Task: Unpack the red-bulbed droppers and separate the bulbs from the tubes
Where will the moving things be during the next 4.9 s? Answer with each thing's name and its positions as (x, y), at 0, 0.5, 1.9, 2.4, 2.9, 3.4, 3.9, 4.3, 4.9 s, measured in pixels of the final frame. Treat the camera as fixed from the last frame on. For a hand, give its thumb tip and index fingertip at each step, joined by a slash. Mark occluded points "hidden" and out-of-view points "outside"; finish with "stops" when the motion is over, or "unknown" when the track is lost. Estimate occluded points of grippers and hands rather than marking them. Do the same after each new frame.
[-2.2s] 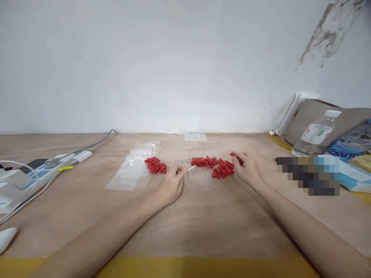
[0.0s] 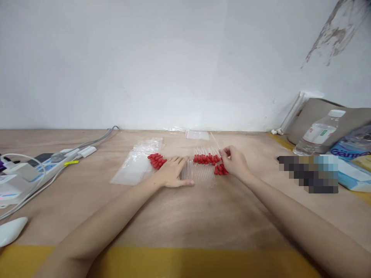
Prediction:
red rubber bulb: (222, 157) (205, 181) hidden (228, 153) (231, 159) hidden hidden hidden hidden
clear dropper tube: (216, 144) (197, 178) (192, 170) (195, 169) hidden hidden hidden hidden hidden
red rubber bulb: hidden hidden hidden hidden (217, 158) (217, 158) (224, 149) (209, 178) (207, 182)
clear dropper tube: hidden hidden hidden hidden (214, 151) (215, 151) (225, 138) (202, 176) (200, 181)
left hand: (192, 183)/(190, 157) (195, 183)/(199, 179) (185, 172)/(189, 171) (191, 175)/(198, 173) (198, 184)/(200, 174) (194, 179)/(194, 176) (193, 179)/(195, 172) (196, 181)/(202, 171) (196, 182)/(198, 182)
right hand: (221, 151)/(222, 155) (202, 183)/(198, 177) (223, 164)/(219, 159) (228, 155)/(230, 154) (229, 155)/(232, 159) (218, 157)/(223, 158) (223, 143)/(222, 149) (208, 179)/(205, 175) (208, 183)/(205, 182)

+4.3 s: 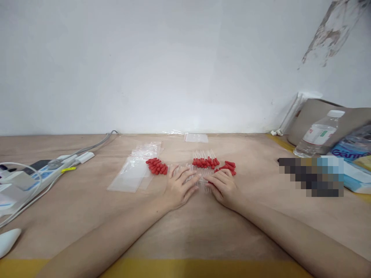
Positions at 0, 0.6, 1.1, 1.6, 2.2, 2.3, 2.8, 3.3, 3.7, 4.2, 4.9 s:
red rubber bulb: (209, 183) (207, 187) (210, 185) (231, 155) (226, 163) (228, 163) hidden hidden hidden hidden hidden
clear dropper tube: (202, 181) (200, 186) (200, 185) (194, 167) (197, 176) hidden hidden hidden hidden hidden hidden
red rubber bulb: hidden hidden hidden hidden hidden (218, 162) (218, 162) (221, 155) (211, 174) (204, 189) (204, 191)
clear dropper tube: hidden hidden hidden hidden hidden hidden (214, 154) (216, 146) (204, 171) (198, 187) (198, 190)
left hand: (196, 186)/(201, 176) (196, 187)/(198, 188) (194, 186)/(196, 187) (185, 174)/(193, 168) (203, 186)/(202, 181) (200, 191)/(202, 181) (191, 190)/(194, 179) (186, 192)/(190, 178) (186, 180)/(184, 163) (195, 188)/(198, 186) (193, 190)/(197, 192)
right hand: (209, 184)/(205, 180) (209, 188)/(206, 187) (217, 187)/(207, 184) (232, 157)/(229, 154) (227, 160)/(229, 163) (231, 157)/(232, 160) (216, 158)/(221, 160) (216, 148)/(219, 152) (213, 175)/(210, 171) (203, 190)/(199, 185) (207, 192)/(202, 188)

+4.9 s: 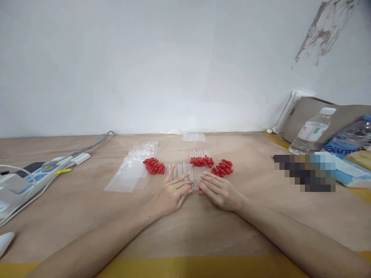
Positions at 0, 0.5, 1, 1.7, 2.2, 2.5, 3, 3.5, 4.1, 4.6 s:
red rubber bulb: (201, 189) (216, 168) (227, 154) (225, 159) hidden hidden hidden hidden hidden hidden
clear dropper tube: (195, 188) (182, 181) (194, 170) hidden hidden hidden hidden hidden hidden hidden
red rubber bulb: hidden hidden hidden hidden (209, 160) (210, 156) (206, 186) (204, 187) (222, 170) (235, 158)
clear dropper tube: hidden hidden hidden hidden (206, 153) (203, 145) (200, 183) (198, 187) (194, 184) (167, 167)
left hand: (190, 189)/(193, 190) (178, 181)/(181, 180) (190, 176)/(196, 175) (201, 189)/(201, 179) (186, 172)/(187, 166) (186, 172)/(186, 162) (197, 184)/(199, 181) (194, 187)/(196, 189) (184, 183)/(188, 184) (166, 170)/(170, 165)
right hand: (204, 190)/(199, 187) (218, 177)/(213, 173) (227, 155)/(227, 155) (222, 154)/(223, 156) (203, 156)/(208, 157) (205, 149)/(209, 153) (207, 185)/(203, 181) (206, 189)/(201, 186) (218, 185)/(210, 181) (234, 161)/(235, 156)

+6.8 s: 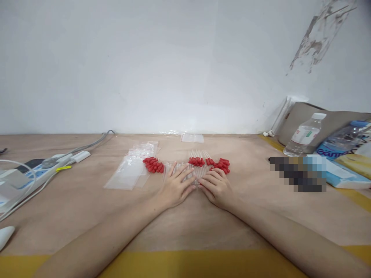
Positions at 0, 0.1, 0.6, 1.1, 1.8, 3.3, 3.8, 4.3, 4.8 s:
red rubber bulb: (201, 184) (200, 184) (199, 187) (213, 182) (232, 158) hidden hidden hidden hidden
clear dropper tube: (195, 183) (196, 183) (195, 187) (182, 177) (174, 171) hidden hidden hidden hidden
red rubber bulb: hidden hidden hidden hidden hidden (211, 162) (211, 161) (202, 182) (201, 186)
clear dropper tube: hidden hidden hidden hidden hidden (208, 155) (204, 154) (197, 179) (196, 185)
left hand: (194, 186)/(198, 177) (194, 186)/(198, 180) (192, 188)/(192, 190) (179, 179)/(180, 180) (175, 178)/(175, 169) (175, 177)/(179, 171) (175, 175)/(177, 160) (193, 184)/(198, 181) (195, 185)/(198, 184)
right hand: (202, 186)/(198, 183) (200, 187)/(197, 184) (201, 190)/(197, 187) (214, 183)/(207, 178) (233, 162)/(235, 157) (212, 161)/(215, 160) (211, 156)/(210, 158) (202, 184)/(197, 179) (201, 187)/(195, 181)

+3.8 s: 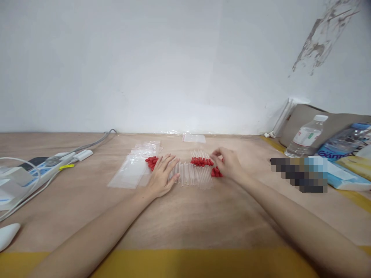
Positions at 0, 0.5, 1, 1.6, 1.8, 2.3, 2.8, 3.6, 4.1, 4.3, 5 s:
red rubber bulb: (213, 161) (204, 182) (203, 186) (203, 185) (203, 185) (203, 186) (202, 187) (206, 188) (236, 155) (229, 155) hidden
clear dropper tube: (206, 154) (199, 179) (199, 184) (198, 184) (199, 185) (198, 185) (197, 187) (200, 188) (174, 164) (179, 166) hidden
left hand: (177, 174)/(180, 160) (196, 184)/(200, 180) (197, 184)/(201, 183) (197, 185)/(199, 186) (196, 186)/(199, 188) (196, 185)/(198, 184) (197, 185)/(195, 187) (191, 185)/(193, 188) (171, 169)/(178, 163) (177, 173)/(182, 168) (183, 187)/(183, 166)
right hand: (213, 156)/(213, 158) (204, 183)/(200, 179) (203, 186)/(197, 181) (208, 186)/(200, 180) (208, 187)/(201, 181) (205, 187)/(201, 185) (202, 188)/(198, 187) (215, 188)/(205, 185) (235, 158)/(237, 154) (230, 156)/(230, 156) (217, 156)/(218, 158)

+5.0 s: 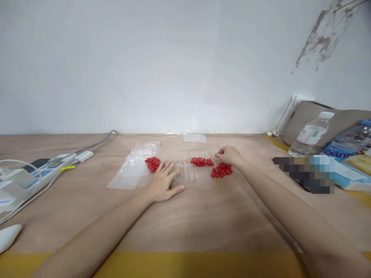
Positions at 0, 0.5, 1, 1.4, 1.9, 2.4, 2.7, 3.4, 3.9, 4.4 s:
red rubber bulb: (211, 162) (211, 161) (211, 159) (204, 185) (202, 188) (203, 192) (212, 176) (228, 150) (224, 161) hidden
clear dropper tube: hidden (208, 154) (205, 152) (200, 182) (198, 188) (197, 192) (187, 182) (202, 170) (204, 178) hidden
left hand: (182, 188)/(183, 167) (183, 185)/(179, 162) (179, 175)/(178, 158) (196, 186)/(199, 179) (196, 187)/(199, 186) (193, 192)/(195, 195) (185, 185)/(188, 186) (198, 177)/(202, 180) (205, 186)/(204, 187) (191, 190)/(193, 185)
right hand: (217, 155)/(218, 158) (210, 161)/(212, 160) (210, 156)/(209, 153) (205, 185)/(201, 181) (203, 190)/(199, 186) (207, 194)/(199, 189) (219, 186)/(211, 180) (230, 151)/(230, 151) (224, 159)/(226, 160) (221, 153)/(221, 156)

